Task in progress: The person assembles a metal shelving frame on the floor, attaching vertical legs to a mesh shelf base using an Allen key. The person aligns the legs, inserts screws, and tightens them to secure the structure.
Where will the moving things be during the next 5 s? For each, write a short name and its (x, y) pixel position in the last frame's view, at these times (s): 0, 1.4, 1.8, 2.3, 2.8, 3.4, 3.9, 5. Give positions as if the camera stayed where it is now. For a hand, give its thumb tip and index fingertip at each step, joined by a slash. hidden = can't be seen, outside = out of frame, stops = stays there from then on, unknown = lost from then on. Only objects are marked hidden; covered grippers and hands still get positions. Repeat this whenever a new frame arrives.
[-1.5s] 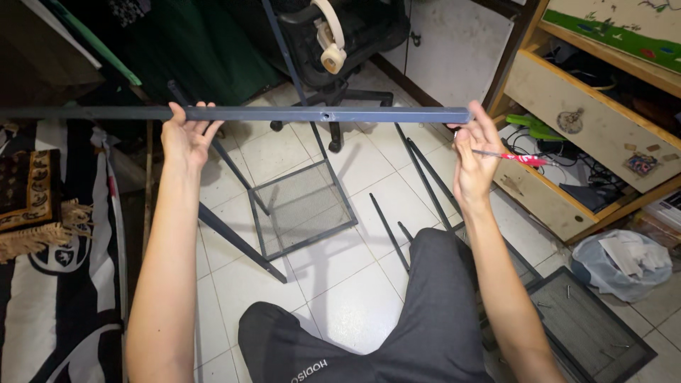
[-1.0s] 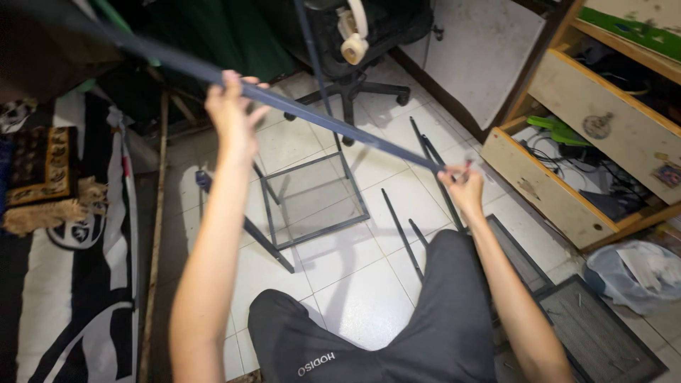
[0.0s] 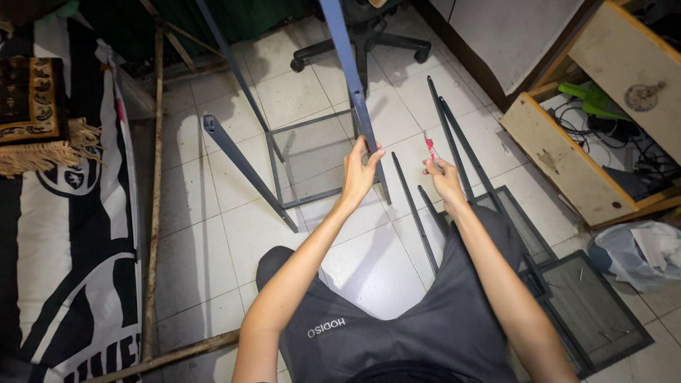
long dark blue metal leg: (358, 98) (372, 100) (360, 92) (362, 86) (353, 87) (371, 88) (293, 82) (291, 89)
red-handled screwdriver: (430, 147) (441, 161) (488, 220) (457, 215) (455, 216) (400, 186) (438, 148) (476, 119)
small Allen key: hidden hidden hidden hidden hidden (390, 216) hidden (426, 150)
silver screw: hidden hidden hidden hidden hidden hidden (420, 153) (442, 118)
left hand: (383, 150)/(376, 143) (384, 148)/(373, 136) (381, 145)/(376, 137) (384, 138)/(382, 129) (377, 141)/(372, 132) (385, 148)/(380, 141) (377, 115)/(376, 108) (321, 91)/(320, 79)
right hand: (427, 161)/(422, 165) (444, 181)/(437, 174) (483, 225)/(493, 229) (466, 225)/(466, 219) (458, 229)/(467, 223) (388, 199)/(390, 198) (420, 162)/(422, 162) (443, 123)/(444, 120)

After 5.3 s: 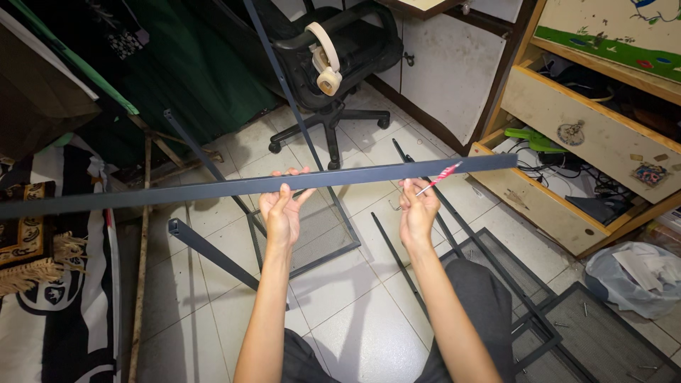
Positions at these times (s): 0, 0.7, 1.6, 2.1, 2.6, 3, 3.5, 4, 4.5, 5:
long dark blue metal leg: (266, 184) (267, 184) (247, 192) (394, 169) (435, 162) (421, 161) (418, 157) (416, 161) (412, 161) (407, 163)
red-handled screwdriver: (441, 177) (445, 196) (422, 231) (402, 259) (395, 256) (390, 253) (426, 172) (407, 180) (394, 197) (391, 190)
small Allen key: (396, 207) (396, 201) (388, 249) (373, 276) hidden hidden hidden hidden hidden hidden
silver screw: (408, 181) hidden hidden hidden hidden hidden hidden (375, 256) (372, 255) (369, 258)
left hand: (287, 182)/(286, 173) (298, 181)/(297, 172) (342, 211)/(337, 203) (388, 216)/(377, 203) (401, 222)/(390, 211) (396, 217)/(386, 207) (396, 219)/(386, 208) (371, 276)/(373, 276) (367, 258)/(378, 256) (370, 253)/(376, 251)
right hand: (408, 181)/(407, 180) (425, 173)/(414, 180) (395, 226)/(393, 228) (377, 262)/(376, 261) (376, 253)/(379, 249) (382, 259)/(383, 252) (401, 183)/(413, 161) (395, 181)/(399, 169) (387, 190)/(393, 171) (387, 188)/(391, 166)

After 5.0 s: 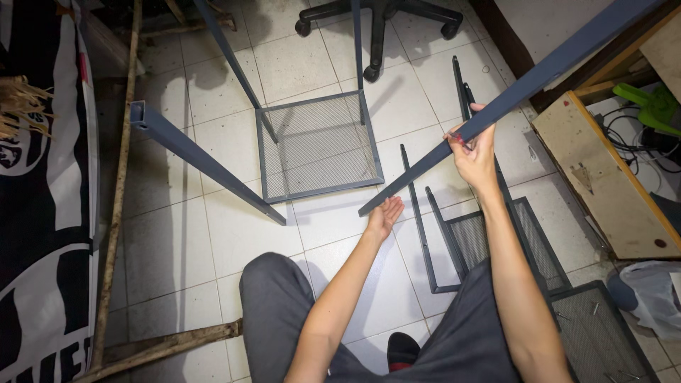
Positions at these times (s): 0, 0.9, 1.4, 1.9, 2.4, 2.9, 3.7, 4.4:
red-handled screwdriver: (458, 139) (466, 131) (465, 130) (466, 129) (465, 129) (460, 128) (461, 135) (459, 138)
left hand: (387, 197)/(395, 196) (386, 192)/(392, 192) (386, 191)/(393, 190) (386, 189)/(393, 189) (383, 189)/(392, 188) (383, 191)/(389, 189) (384, 195)/(382, 191) (384, 193)/(379, 190)
right hand: (452, 135)/(473, 104) (460, 128)/(485, 104) (461, 125)/(484, 106) (461, 124)/(484, 105) (460, 124)/(498, 93) (456, 122)/(490, 94) (455, 121)/(483, 97) (454, 121)/(491, 92)

